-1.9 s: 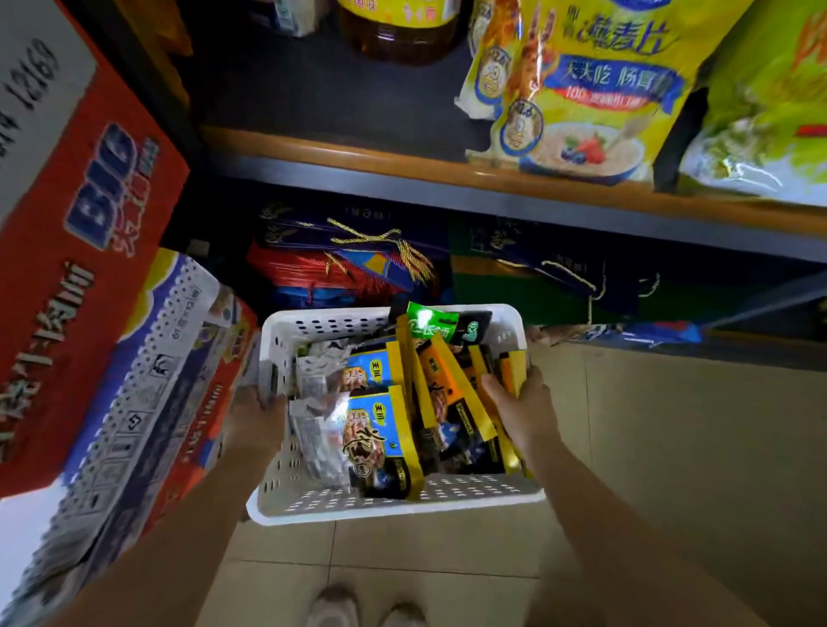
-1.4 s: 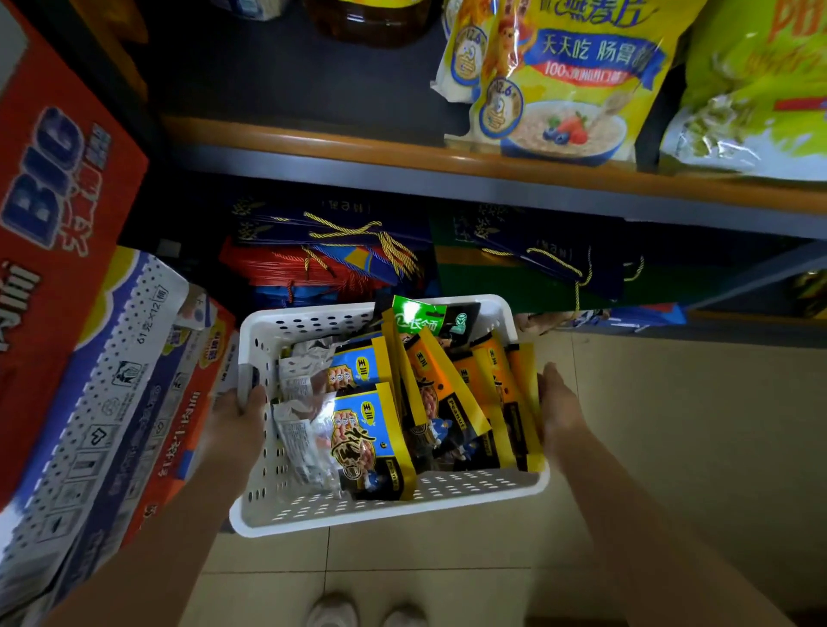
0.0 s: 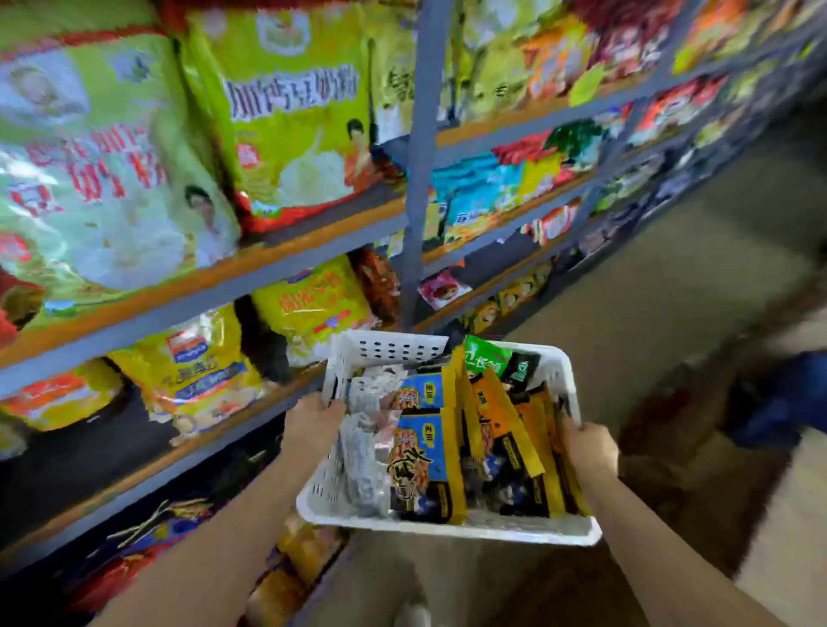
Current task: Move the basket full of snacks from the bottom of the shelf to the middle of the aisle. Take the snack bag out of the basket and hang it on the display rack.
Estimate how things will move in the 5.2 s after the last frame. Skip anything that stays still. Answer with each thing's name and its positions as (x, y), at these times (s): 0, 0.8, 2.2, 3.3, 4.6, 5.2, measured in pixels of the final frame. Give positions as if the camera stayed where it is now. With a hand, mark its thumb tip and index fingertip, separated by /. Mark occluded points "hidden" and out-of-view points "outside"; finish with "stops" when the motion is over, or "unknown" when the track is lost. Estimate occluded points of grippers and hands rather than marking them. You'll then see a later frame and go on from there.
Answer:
white plastic basket: (447, 437) (643, 259) outside outside outside outside
blue peanut bag: (403, 465) (403, 465) (403, 465) (403, 465) (403, 465) outside
left hand: (335, 403)/(327, 421) (587, 223)/(585, 226) (822, 136)/(818, 138) outside outside outside
right hand: (562, 413)/(561, 441) (724, 299)/(718, 317) outside outside outside outside

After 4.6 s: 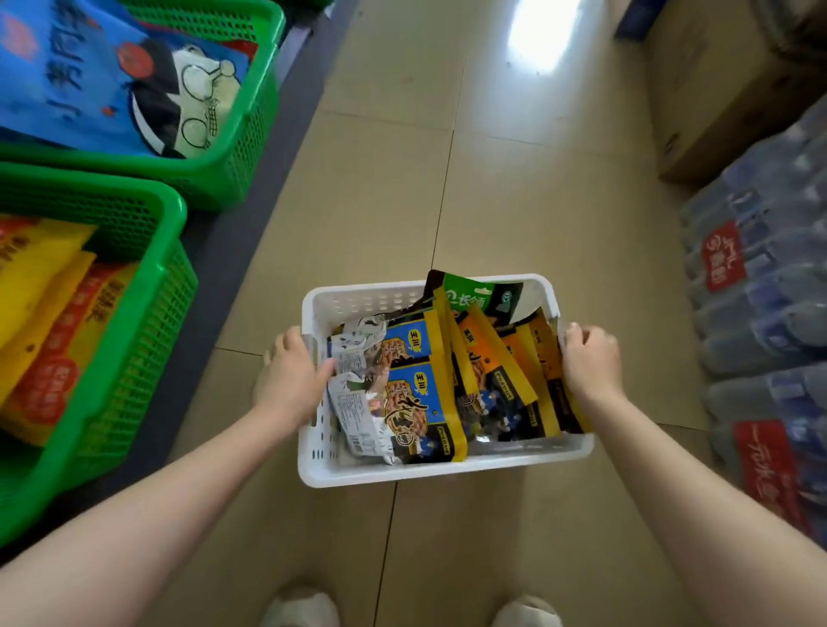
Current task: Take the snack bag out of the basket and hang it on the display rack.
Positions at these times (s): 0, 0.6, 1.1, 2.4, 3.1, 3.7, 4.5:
white plastic basket: (442, 380) (417, 371) stops
blue peanut bag: (401, 414) (383, 395) (408, 410) hidden hidden hidden hidden
left hand: (330, 357)/(303, 343) (378, 360)/(374, 348) (405, 378)/(393, 354) unknown
right hand: (575, 318)/(565, 342) (456, 367)/(466, 378) (487, 329)/(482, 326) unknown

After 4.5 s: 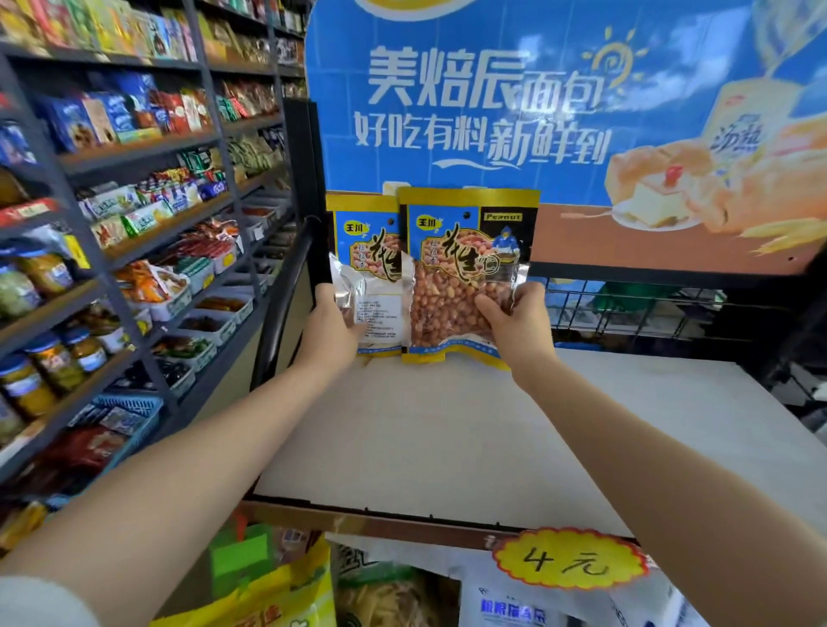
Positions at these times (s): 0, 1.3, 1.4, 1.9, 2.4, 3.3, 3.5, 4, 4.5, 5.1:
blue peanut bag: (366, 275) (398, 307) (398, 277) (357, 273) stops
blue peanut bag: (463, 275) (596, 281) (570, 275) (429, 314) (426, 307) stops
left hand: (364, 321)/(349, 300) (400, 317)/(353, 304) (395, 291)/(348, 280) (330, 309)/(334, 296) (495, 558)/(475, 535) outside outside outside outside outside
right hand: (481, 289)/(507, 292) (606, 316)/(622, 311) (580, 308)/(594, 301) (453, 318)/(469, 320) (667, 530)/(675, 566) unknown

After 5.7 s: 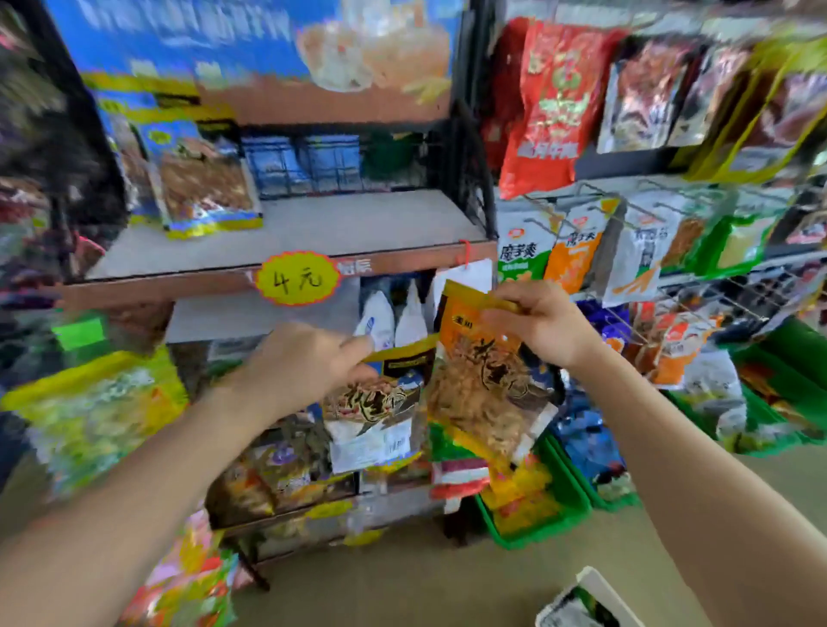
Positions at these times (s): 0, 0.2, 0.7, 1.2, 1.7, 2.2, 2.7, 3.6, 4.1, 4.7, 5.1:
blue peanut bag: (200, 175) (200, 175) (200, 175) (200, 175) (200, 175) (194, 172) (187, 169) (181, 140) stops
blue peanut bag: (375, 407) (230, 328) (145, 175) (186, 141) (255, 121) (247, 212) (247, 212) (259, 247) (152, 152) (166, 163) (166, 163)
blue peanut bag: hidden (147, 354) (84, 202) (134, 168) (182, 207) (119, 135) (200, 40) (296, 222) (181, 221) stops
orange peanut bag: (491, 378) (379, 296) (308, 162) (300, 184) stops
left hand: (372, 370)/(348, 353) (231, 269)/(199, 261) (131, 101)/(101, 108) (183, 96)/(149, 90) (129, 136)/(127, 133) (90, 56)/(109, 49) (190, 146)/(184, 138) (206, 205)/(187, 217) (95, 131)/(92, 124) (310, 310)/(304, 302) (556, 503)/(544, 498)
right hand: (477, 312)/(494, 332) (346, 209)/(380, 230) (271, 62)/(280, 67) (207, 83)/(207, 72) (231, 44)/(233, 41) (179, 110)/(199, 91) (263, 2)/(262, 26) (282, 190)/(314, 201) (216, 152)/(243, 149) (401, 273)/(418, 286) (729, 582)/(736, 609)

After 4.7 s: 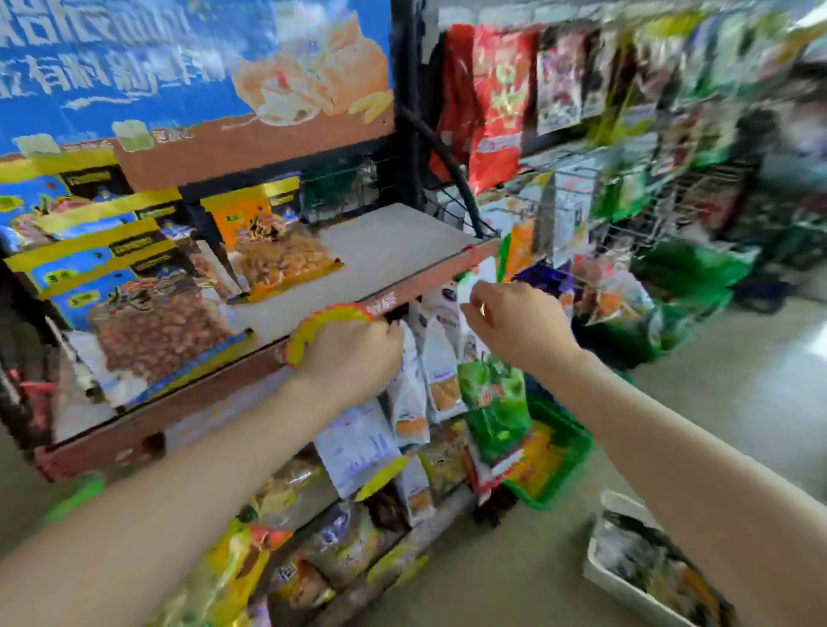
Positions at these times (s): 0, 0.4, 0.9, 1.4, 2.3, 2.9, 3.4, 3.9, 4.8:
blue peanut bag: hidden (625, 551) (625, 551) (634, 554) (631, 563) (639, 436) (490, 393) (225, 297) (248, 307)
orange peanut bag: hidden (691, 591) (691, 591) (691, 591) (716, 561) (790, 403) (678, 320) (457, 244) (371, 169)
left hand: (370, 366)/(369, 361) (639, 454)/(622, 454) (687, 499)/(676, 500) (648, 546)/(656, 551) (635, 544)/(647, 545) (703, 411)/(679, 413) (611, 332)/(563, 351) (220, 162)/(190, 205) (234, 216)/(221, 225)
right hand: (466, 296)/(480, 304) (795, 456)/(807, 474) (824, 547)/(825, 558) (741, 592)/(733, 586) (726, 547)/(717, 547) (787, 381)/(795, 398) (652, 257)/(706, 265) (426, 114)/(442, 154) (316, 108)/(358, 112)

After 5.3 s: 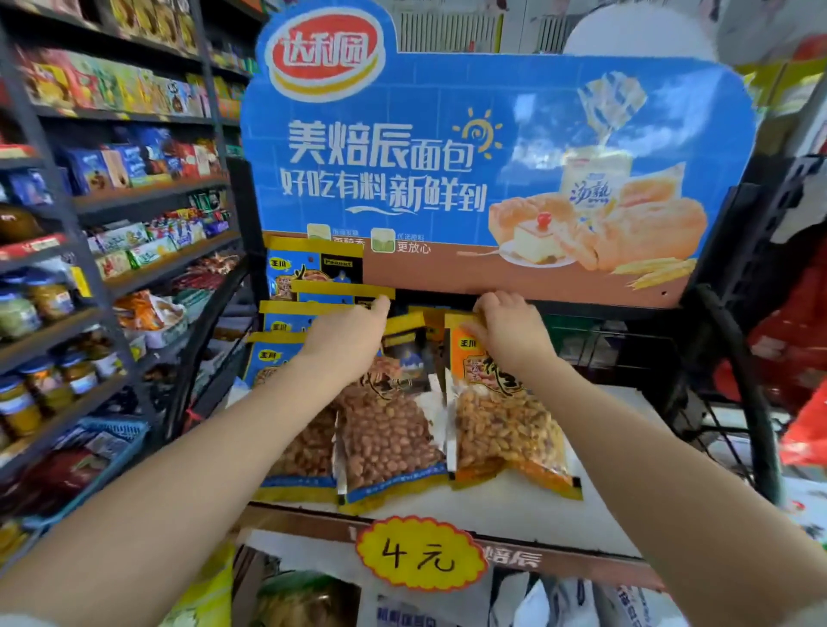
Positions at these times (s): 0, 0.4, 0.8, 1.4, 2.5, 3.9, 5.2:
orange peanut bag: outside outside outside outside outside outside (399, 427)
orange peanut bag: outside outside outside outside outside outside (546, 449)
left hand: (365, 329)/(376, 305) (453, 420)/(447, 416) outside outside outside outside (446, 332)/(437, 323)
right hand: (463, 318)/(481, 306) (560, 403)/(563, 402) outside unknown

